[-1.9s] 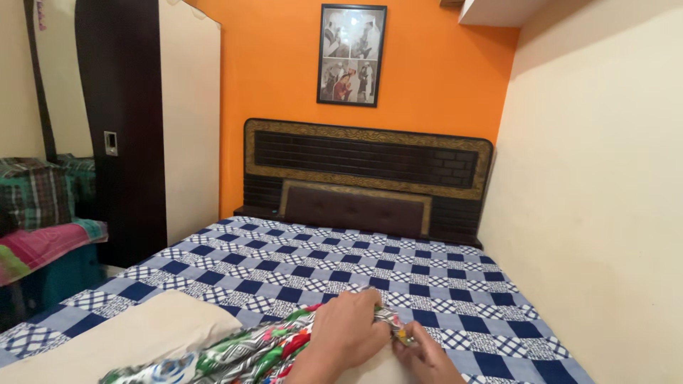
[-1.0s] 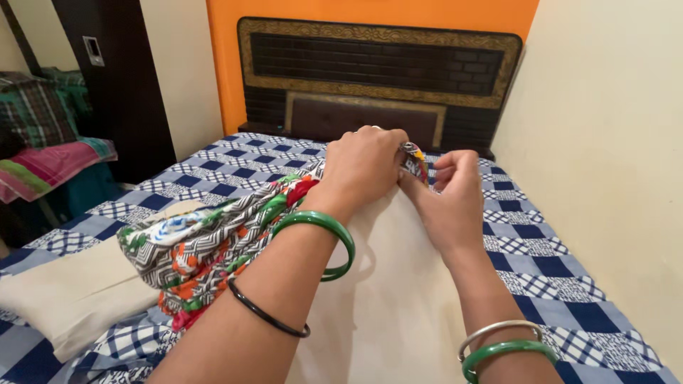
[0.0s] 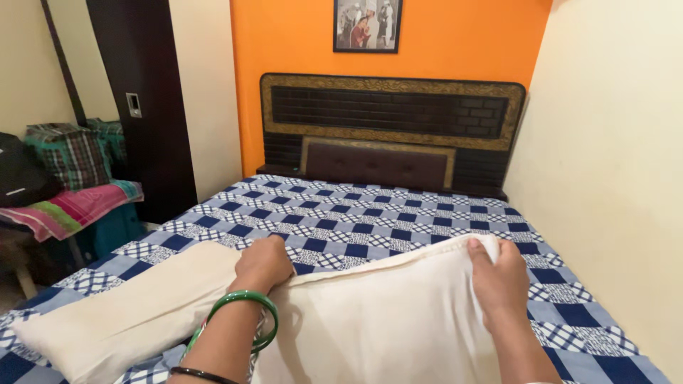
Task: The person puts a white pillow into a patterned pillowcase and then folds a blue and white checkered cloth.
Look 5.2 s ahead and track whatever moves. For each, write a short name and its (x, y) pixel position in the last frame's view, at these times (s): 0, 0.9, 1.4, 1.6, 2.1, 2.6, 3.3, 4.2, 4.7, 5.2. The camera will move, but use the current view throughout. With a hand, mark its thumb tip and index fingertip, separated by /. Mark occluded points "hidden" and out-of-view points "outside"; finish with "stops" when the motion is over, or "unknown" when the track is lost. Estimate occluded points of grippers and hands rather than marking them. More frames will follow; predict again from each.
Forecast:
floral zigzag-patterned pillowcase: (195, 343) hidden hidden hidden hidden hidden hidden (317, 363) (332, 379) (328, 353)
plump white pillow: (384, 325) (431, 325) (397, 289) (395, 285) (349, 267) (323, 244) (282, 254) (261, 291) stops
left hand: (289, 267)/(281, 255) (355, 281)/(352, 285) (310, 233)/(311, 252) (306, 229)/(305, 239) (247, 279)/(253, 291) (209, 258)/(212, 263) (214, 226)/(199, 211) (320, 313)/(310, 293) (331, 376)/(318, 366) (349, 327)/(347, 328)
right hand: (473, 240)/(483, 248) (550, 257)/(566, 269) (483, 297)/(466, 301) (470, 299)/(462, 298) (421, 257)/(419, 257) (368, 202)/(365, 204) (319, 240)/(320, 247) (347, 309)/(369, 314) (361, 372)/(393, 364) (358, 323)/(358, 325)

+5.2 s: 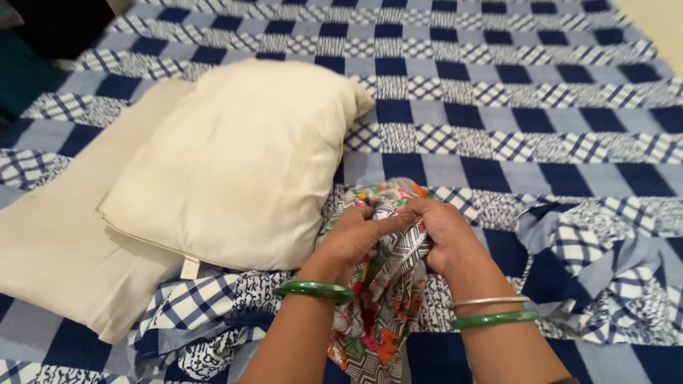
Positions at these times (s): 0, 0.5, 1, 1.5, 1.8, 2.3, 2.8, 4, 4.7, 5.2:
floral zigzag-patterned pillowcase: (384, 272) (351, 296) outside hidden hidden hidden hidden hidden hidden hidden
left hand: (408, 222)/(391, 215) (338, 183)/(348, 171) unknown
right hand: (404, 203)/(400, 202) (384, 210)/(386, 150) outside unknown

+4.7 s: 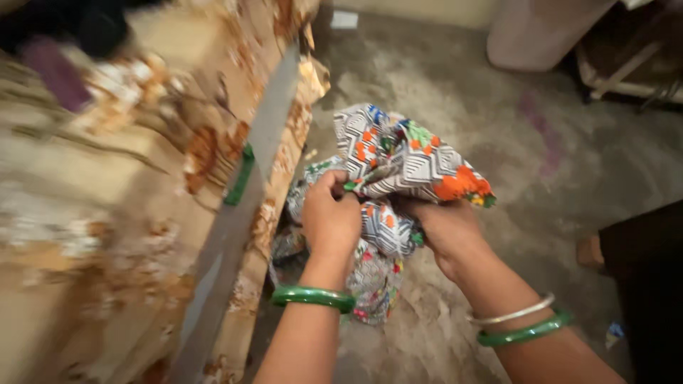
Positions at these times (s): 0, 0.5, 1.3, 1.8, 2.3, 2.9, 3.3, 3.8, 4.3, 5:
floral zigzag-patterned pillowcase: (400, 181) (346, 201) (372, 272) (372, 272) (372, 272) hidden hidden hidden hidden hidden
left hand: (350, 195)/(348, 181) (339, 220)/(341, 227) (343, 237)/(350, 230) (375, 194)/(379, 189) (626, 243)/(604, 208) unknown
right hand: (399, 200)/(400, 184) (367, 230)/(373, 203) (381, 227)/(374, 211) (515, 232)/(492, 213) unknown

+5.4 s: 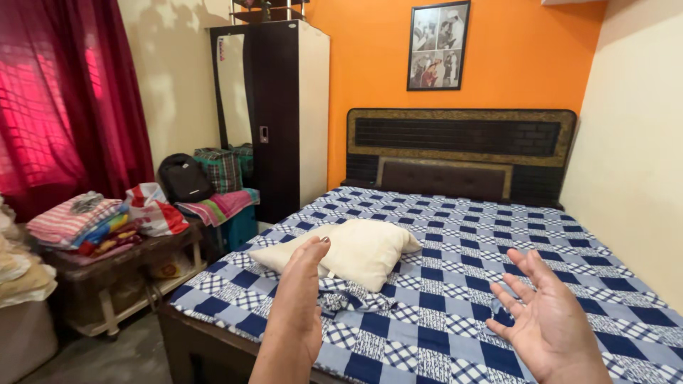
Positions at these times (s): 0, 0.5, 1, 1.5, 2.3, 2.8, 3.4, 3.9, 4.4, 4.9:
blue and white checkered pillowcase: (347, 299) (347, 299) (347, 299) (347, 299) (357, 290) (358, 296) (368, 256) (398, 231) (407, 213) (423, 211)
left hand: (325, 238)/(318, 240) (334, 192)/(337, 192) (341, 191)/(343, 192) (340, 217)/(342, 221) (344, 277)/(345, 286) (351, 280)/(351, 287) (370, 249)/(361, 248) (396, 208)/(392, 220) (407, 177)/(410, 185) (410, 178)/(410, 181)
right hand: (539, 251)/(509, 255) (465, 205)/(452, 210) (424, 199)/(417, 204) (387, 222)/(384, 224) (364, 280)/(369, 289) (361, 287)/(359, 301) (380, 223)/(373, 227) (413, 197)/(408, 200) (421, 191)/(425, 186) (445, 188)/(443, 186)

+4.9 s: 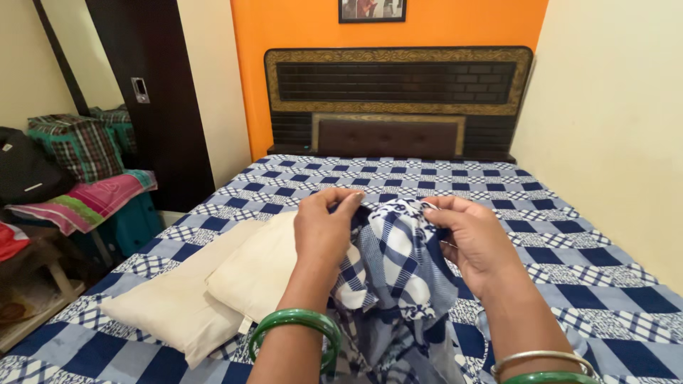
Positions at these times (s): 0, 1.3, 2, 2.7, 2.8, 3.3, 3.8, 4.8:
blue and white checkered pillowcase: (395, 283) (402, 250) (434, 267) (422, 256) (425, 261) (414, 250) (413, 248) (415, 225)
left hand: (358, 196)/(357, 200) (370, 155)/(368, 178) (439, 223)/(406, 230) (396, 192)/(407, 218) (415, 215)/(408, 241) (339, 239)/(332, 218) (316, 221)/(330, 234) (322, 177)/(323, 169)
right hand: (430, 213)/(426, 207) (439, 260)/(445, 255) (446, 203)/(430, 214) (472, 185)/(458, 191) (483, 178)/(469, 185) (519, 169)/(505, 169) (526, 176)/(520, 170) (541, 167)/(542, 169)

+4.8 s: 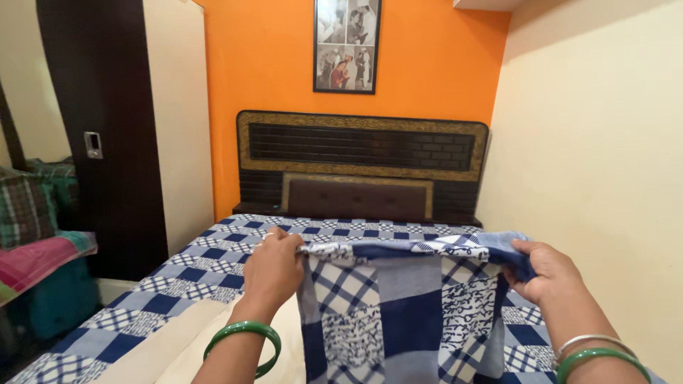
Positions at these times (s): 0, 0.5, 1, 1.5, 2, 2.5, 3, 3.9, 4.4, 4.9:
blue and white checkered pillowcase: (400, 309) (415, 281) (420, 327) outside outside (483, 375) (451, 315) (300, 364) (201, 379) (148, 365)
left hand: (299, 254)/(300, 244) (313, 217)/(325, 205) (332, 273)/(343, 262) (330, 359)/(331, 360) outside (470, 380)/(450, 357) (435, 256)/(421, 273) (243, 303)/(266, 242) (115, 317)/(148, 277) (113, 312)/(133, 295)
right hand: (516, 243)/(517, 245) (518, 214)/(508, 210) (549, 298)/(542, 296) outside (504, 340)/(481, 333) (472, 314)/(452, 308) (458, 308)/(486, 280) (316, 319)/(321, 325) (252, 352)/(244, 354) (195, 351)/(187, 353)

